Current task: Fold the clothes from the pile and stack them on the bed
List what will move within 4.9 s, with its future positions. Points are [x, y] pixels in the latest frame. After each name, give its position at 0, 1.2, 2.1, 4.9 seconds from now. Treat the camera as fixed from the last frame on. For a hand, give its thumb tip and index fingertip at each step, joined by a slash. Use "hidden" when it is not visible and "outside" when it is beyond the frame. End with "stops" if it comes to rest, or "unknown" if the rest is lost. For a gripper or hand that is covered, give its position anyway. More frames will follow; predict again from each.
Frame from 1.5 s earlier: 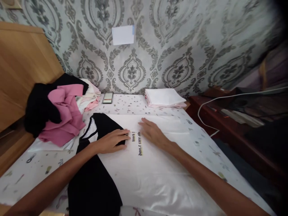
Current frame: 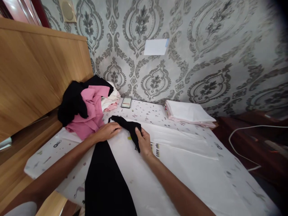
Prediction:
white T-shirt with black sleeves: [153, 168] [154, 173] [153, 178] [147, 146]
left hand: [120, 129]/[123, 128] [116, 120]/[118, 119] [123, 140]/[127, 132] unknown
right hand: [135, 128]/[132, 129] [120, 144]/[120, 147] [121, 165]/[116, 159] [240, 190]/[240, 181]

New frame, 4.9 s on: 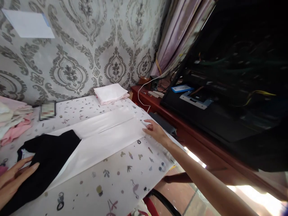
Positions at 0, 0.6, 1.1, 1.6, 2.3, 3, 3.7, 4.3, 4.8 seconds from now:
white T-shirt with black sleeves: [88, 144] [92, 141] [88, 142] [84, 143] [91, 139] [94, 140] [91, 141] [91, 139] [90, 142]
right hand: [142, 127]/[142, 122] [136, 126]/[134, 123] [55, 148]/[38, 150] [39, 132]/[45, 130] [66, 129]/[61, 125] [74, 125]/[69, 121] [64, 148]/[60, 139] [77, 142]/[73, 135] [127, 124]/[125, 118]

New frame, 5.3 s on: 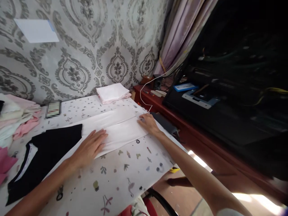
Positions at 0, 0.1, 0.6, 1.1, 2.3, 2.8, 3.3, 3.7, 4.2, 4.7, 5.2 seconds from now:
white T-shirt with black sleeves: [90, 138] [90, 137] [93, 138] [92, 140] [93, 139] [91, 143] [82, 146] [81, 145] [83, 143] [82, 146] [85, 145]
left hand: [104, 145]/[107, 135] [109, 150]/[113, 140] [108, 155]/[113, 143] [101, 146]/[104, 135] [130, 117]/[137, 114] [120, 112]/[121, 113] unknown
right hand: [138, 120]/[138, 118] [137, 119]/[137, 118] [135, 116]/[135, 116] [119, 139]/[115, 129] [144, 130]/[146, 132] [133, 128]/[134, 130] [102, 151]/[98, 156] [96, 156]/[95, 159] [86, 157]/[83, 146] [83, 156]/[85, 141] [113, 138]/[118, 137]

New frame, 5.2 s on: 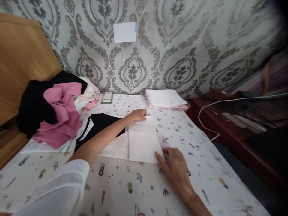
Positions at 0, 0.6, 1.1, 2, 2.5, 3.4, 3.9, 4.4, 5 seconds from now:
white T-shirt with black sleeves: [124, 140] [140, 140] [128, 136] [110, 135] [110, 135] [111, 138] [126, 138] [131, 143] [170, 91]
left hand: [144, 119]/[146, 117] [158, 116]/[162, 114] [140, 105]/[142, 102] [107, 114]/[106, 111] [118, 121]/[123, 119] [113, 115]/[111, 115] [111, 125]/[111, 121] [118, 128]/[116, 129] [160, 92]/[158, 85]
right hand: [157, 151]/[161, 151] [183, 154]/[189, 164] [141, 145]/[148, 153] [94, 149]/[91, 150] [93, 153]/[94, 144] [128, 147]/[131, 143] [150, 131]/[154, 132] [145, 154]/[145, 145] [189, 95]/[188, 90]

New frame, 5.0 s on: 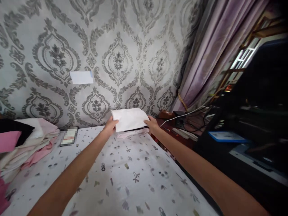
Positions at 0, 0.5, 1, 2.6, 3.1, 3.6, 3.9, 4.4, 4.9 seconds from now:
pink smiley T-shirt: [7, 144] [7, 144] [7, 144] hidden outside [97, 196] [73, 203] [117, 188] [118, 185]
left hand: [121, 123]/[118, 117] [121, 127]/[117, 123] [93, 152]/[92, 148] unknown
right hand: [143, 122]/[142, 118] [137, 122]/[138, 119] [123, 127]/[123, 124] outside/[97, 205] outside unknown

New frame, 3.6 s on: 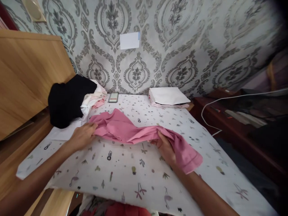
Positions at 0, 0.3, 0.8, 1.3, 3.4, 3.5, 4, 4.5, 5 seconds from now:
pink smiley T-shirt: [137, 133] [130, 126] [155, 131] [154, 131] [158, 112] [154, 115] [147, 131] [140, 139] [139, 137]
left hand: [94, 132]/[97, 127] [73, 89]/[78, 88] [155, 109]/[158, 106] [114, 128]/[114, 132] [110, 101]/[105, 105] [110, 107]/[103, 111] [98, 135]/[95, 136] [132, 140]/[131, 139] [187, 137]/[187, 136]

